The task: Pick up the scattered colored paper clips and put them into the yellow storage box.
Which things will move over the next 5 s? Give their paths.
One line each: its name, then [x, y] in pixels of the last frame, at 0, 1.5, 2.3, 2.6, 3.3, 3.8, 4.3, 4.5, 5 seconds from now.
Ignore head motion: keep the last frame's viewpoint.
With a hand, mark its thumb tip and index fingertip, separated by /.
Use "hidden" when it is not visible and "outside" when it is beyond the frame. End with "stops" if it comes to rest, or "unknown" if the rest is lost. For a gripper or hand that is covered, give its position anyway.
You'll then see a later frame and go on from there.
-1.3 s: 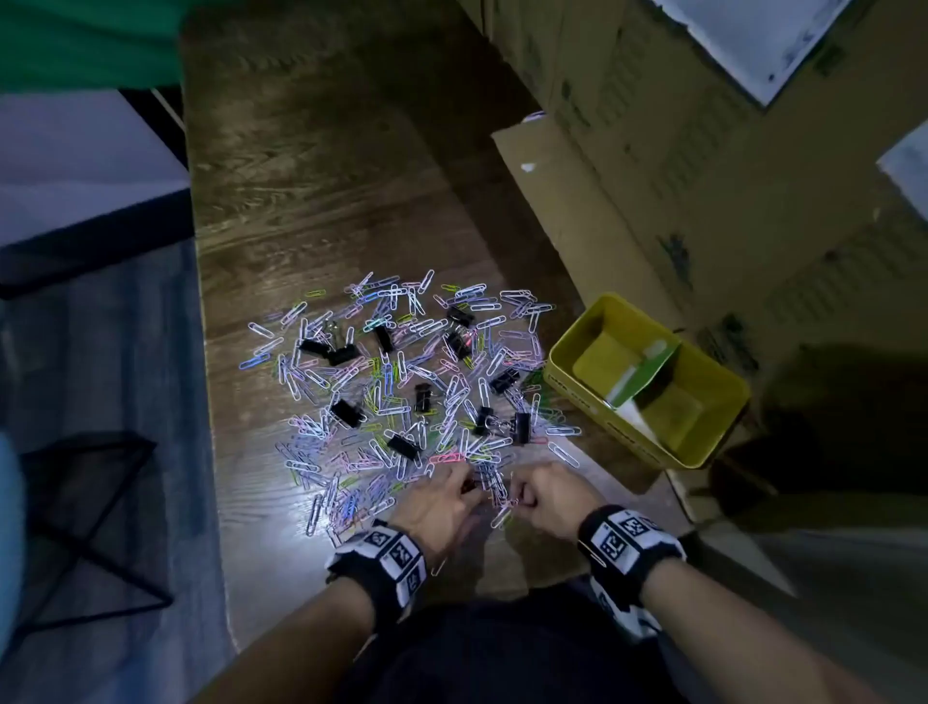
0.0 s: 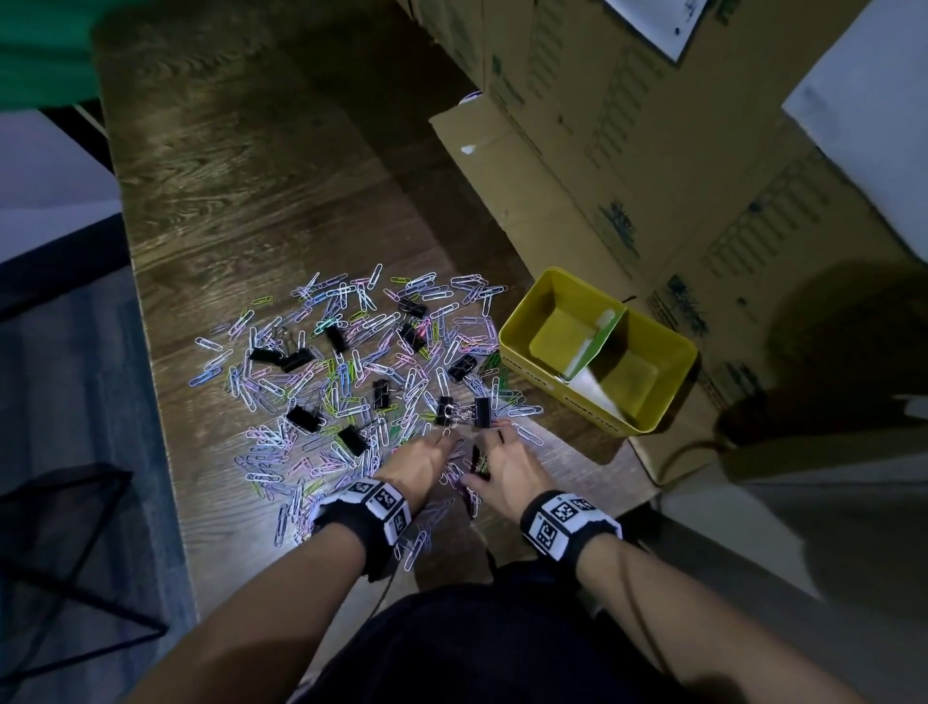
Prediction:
bunch of colored paper clips: [461, 464] [568, 307] hidden hidden hidden hidden hidden hidden hidden
bunch of colored paper clips: hidden hidden hidden hidden hidden hidden [415, 515] [414, 516] [425, 497]
black binder clip: [352, 440] [352, 440] [352, 440] [379, 462] [387, 458] stops
black binder clip: hidden hidden hidden [339, 542] [308, 483] [296, 460] stops
left hand: [433, 473]/[465, 429] [552, 333]/[552, 312] [389, 491]/[399, 462] [374, 465]/[367, 451] [299, 493]/[295, 503] [311, 543]/[283, 519] [422, 539]/[395, 491] [416, 572]/[385, 504] [429, 531]/[424, 483]
right hand: [467, 476]/[483, 433] [563, 317]/[576, 299] [460, 429]/[453, 418] [425, 545]/[418, 528] [415, 535]/[397, 520] [470, 516]/[502, 508] [432, 549]/[453, 472] [424, 556]/[449, 475] [440, 522]/[436, 463]

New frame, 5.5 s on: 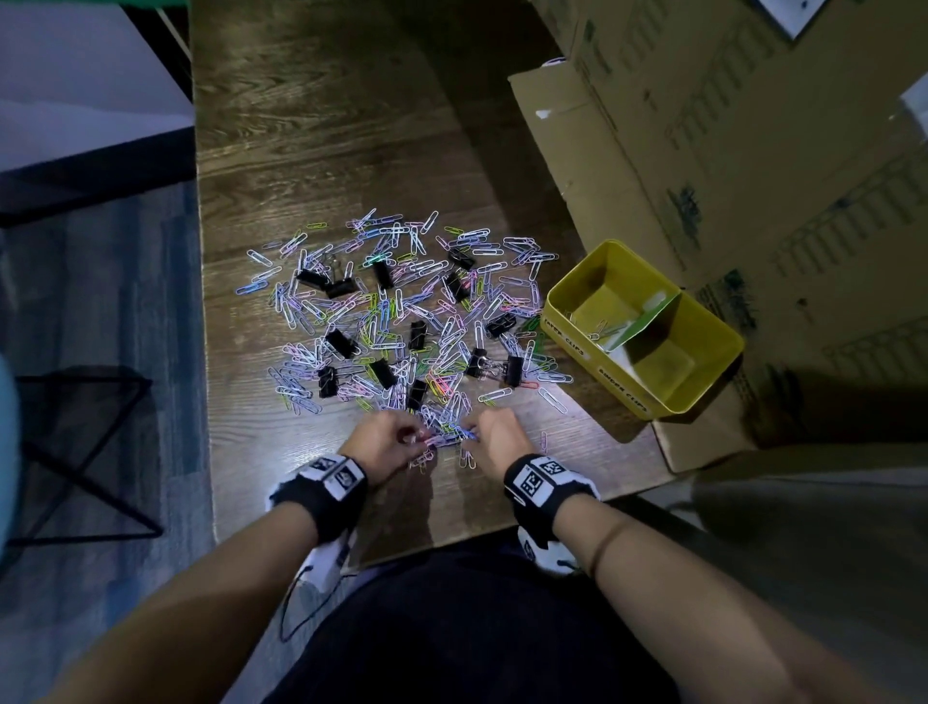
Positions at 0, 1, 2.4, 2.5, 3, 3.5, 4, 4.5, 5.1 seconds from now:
bunch of colored paper clips: [447, 435] [632, 287] hidden hidden hidden hidden hidden hidden hidden
bunch of colored paper clips: hidden hidden [448, 417] [448, 417] [448, 417] [456, 421] [462, 419] [463, 411] [593, 296]
left hand: [425, 446]/[428, 437] [606, 302]/[610, 297] [434, 404]/[421, 416] [423, 391]/[420, 403] [405, 456]/[390, 408] [448, 460]/[446, 406] [435, 434]/[443, 417] [439, 429]/[438, 421] [554, 312]/[554, 297]
right hand: [467, 439]/[463, 429] [628, 294]/[647, 284] [497, 431]/[531, 448] [500, 441]/[541, 453] [466, 445]/[496, 384] [459, 459]/[477, 386] [468, 429]/[469, 419] [477, 422]/[480, 411] [583, 325]/[593, 307]

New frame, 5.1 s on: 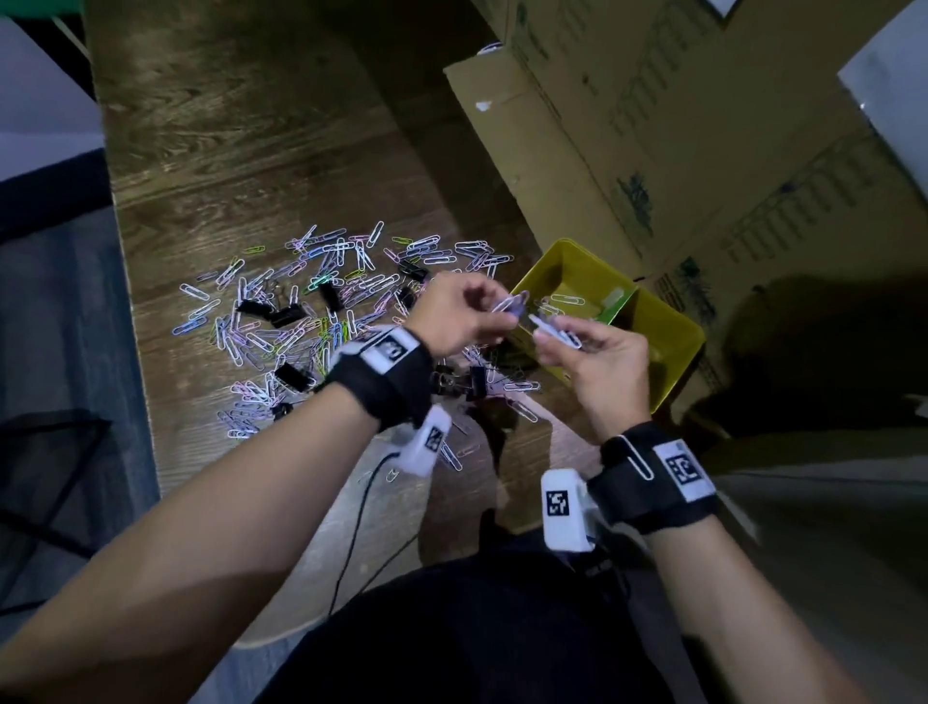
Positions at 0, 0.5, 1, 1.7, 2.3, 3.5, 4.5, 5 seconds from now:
bunch of colored paper clips: [539, 319] [576, 288] hidden hidden hidden hidden hidden hidden
black binder clip: [477, 382] [477, 382] [477, 382] [439, 370] [428, 347] stops
black binder clip: [442, 379] [441, 382] [439, 384] [410, 346] [406, 323] stops
left hand: [509, 327]/[506, 312] [516, 304]/[528, 291] [456, 401]/[459, 357] [426, 361]/[424, 332] [404, 336]/[399, 315] [403, 499]/[406, 431] [430, 470]/[440, 412] [431, 449]/[443, 423]
right hand: [538, 340]/[547, 319] [567, 294]/[570, 280] [510, 333]/[504, 320] [480, 378]/[468, 361] [471, 422]/[464, 368] [447, 480]/[467, 393] [476, 444]/[466, 441] [477, 443]/[474, 442]

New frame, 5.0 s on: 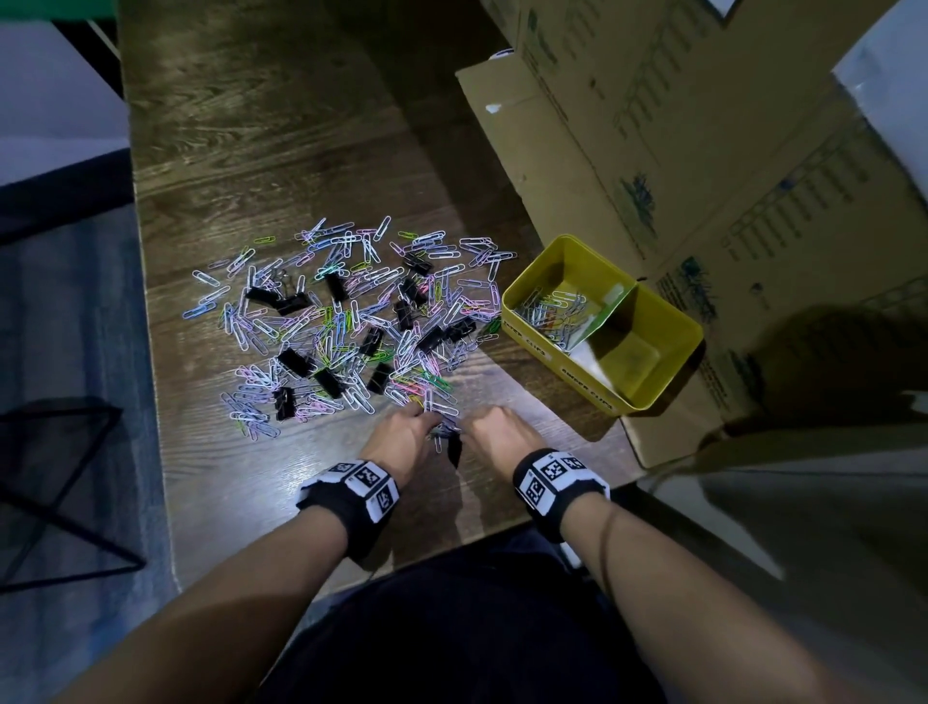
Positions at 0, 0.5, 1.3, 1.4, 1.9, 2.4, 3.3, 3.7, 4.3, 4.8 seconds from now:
bunch of colored paper clips: [444, 425] [440, 421] [573, 284] [562, 287] hidden hidden hidden hidden hidden hidden
black binder clip: [380, 377] [380, 377] [381, 374] [381, 373] [381, 371] [376, 369] [365, 365] stops
left hand: [427, 438]/[440, 414] [414, 431]/[418, 412] [546, 295]/[554, 287] [526, 293]/[553, 287] [396, 421]/[422, 387] [390, 408]/[407, 372] [387, 474]/[397, 418] [370, 473]/[371, 453] [425, 452]/[444, 395] [430, 419]/[429, 422]
right hand: [472, 434]/[470, 433] [469, 420]/[474, 403] [571, 284]/[579, 280] [562, 288]/[570, 282] [518, 298]/[514, 285] [484, 435]/[467, 433] [439, 465]/[450, 385] [462, 452]/[464, 396] [441, 455]/[458, 387] [470, 437]/[465, 432]

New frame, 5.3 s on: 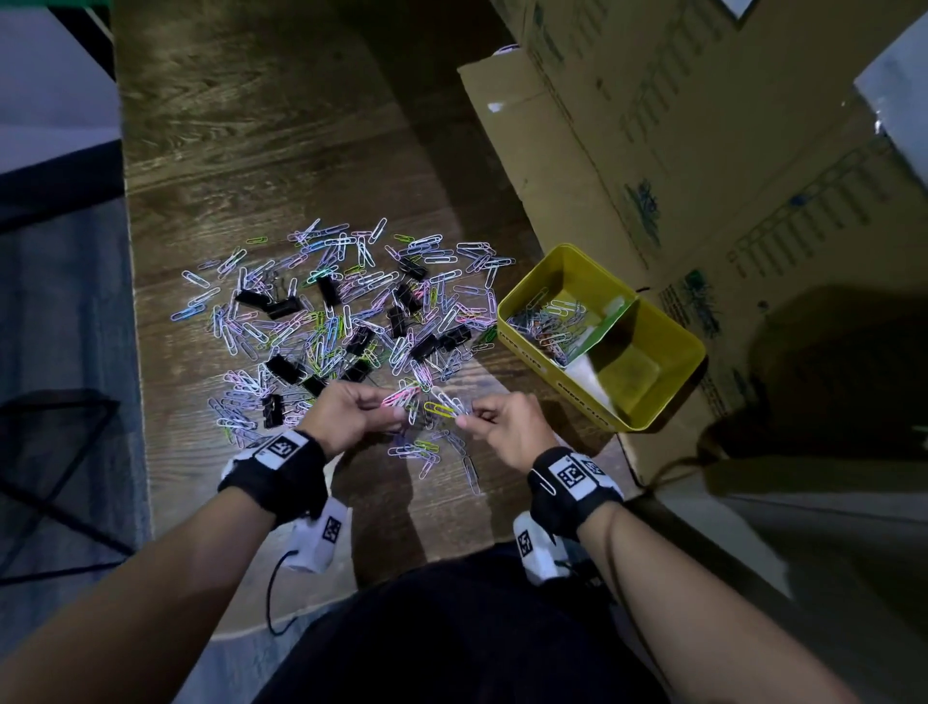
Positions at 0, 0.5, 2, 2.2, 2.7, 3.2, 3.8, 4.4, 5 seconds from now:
yellow storage box: [602, 337] [602, 337] [602, 337] [602, 337] [602, 337] [600, 339] [617, 315] stops
bunch of colored paper clips: [423, 402] [540, 305] hidden hidden hidden hidden hidden hidden hidden
bunch of colored paper clips: hidden hidden hidden hidden hidden hidden [484, 363] [443, 381] [459, 428]
black binder clip: [454, 337] hidden [451, 340] [446, 341] [527, 378] [529, 376] [545, 374] [562, 371] [566, 375]
left hand: [402, 417]/[410, 405] [514, 317]/[520, 310] [411, 368]/[444, 330] [409, 362]/[436, 334] [402, 301]/[396, 285] [489, 281]/[499, 253] [498, 334]/[505, 305] [487, 426]/[504, 391] [460, 422]/[468, 387]
right hand: [455, 424]/[462, 420] [545, 341]/[551, 323] [474, 377]/[458, 356] [468, 378]/[455, 344] [508, 423]/[523, 398] [518, 421]/[529, 376] [537, 399]/[561, 359] [525, 421]/[542, 379] [457, 465]/[478, 388]

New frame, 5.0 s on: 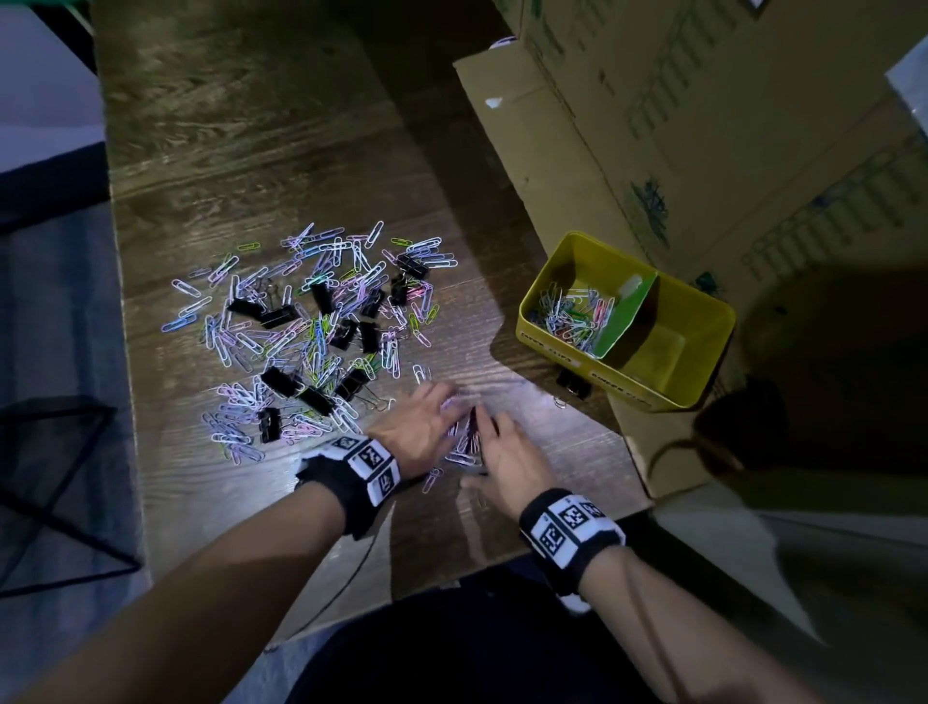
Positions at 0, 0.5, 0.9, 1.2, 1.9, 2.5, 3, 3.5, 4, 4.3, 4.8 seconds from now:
bunch of colored paper clips: [463, 440] [449, 434] [450, 419] [450, 411] [493, 315] [579, 284] hidden hidden hidden hidden hidden
bunch of colored paper clips: hidden hidden hidden hidden hidden hidden [458, 428] [438, 442] [437, 435] [436, 431] [435, 427]
left hand: [463, 435]/[471, 396] [445, 432]/[453, 406] [436, 421]/[442, 402] [424, 409]/[425, 391] [471, 279]/[470, 256] [517, 274]/[524, 268] [441, 422]/[453, 385] [408, 491]/[419, 454] [433, 467]/[437, 424] [424, 447]/[431, 425] [409, 438]/[415, 421]
right hand: [460, 479]/[481, 398] [466, 448]/[466, 425] [467, 438]/[467, 416] [468, 435]/[469, 413] [526, 379]/[535, 350] [578, 285]/[591, 272] [499, 345]/[495, 326] [467, 471]/[451, 410] [463, 460]/[455, 422] [477, 442]/[453, 426] [460, 433]/[458, 420]

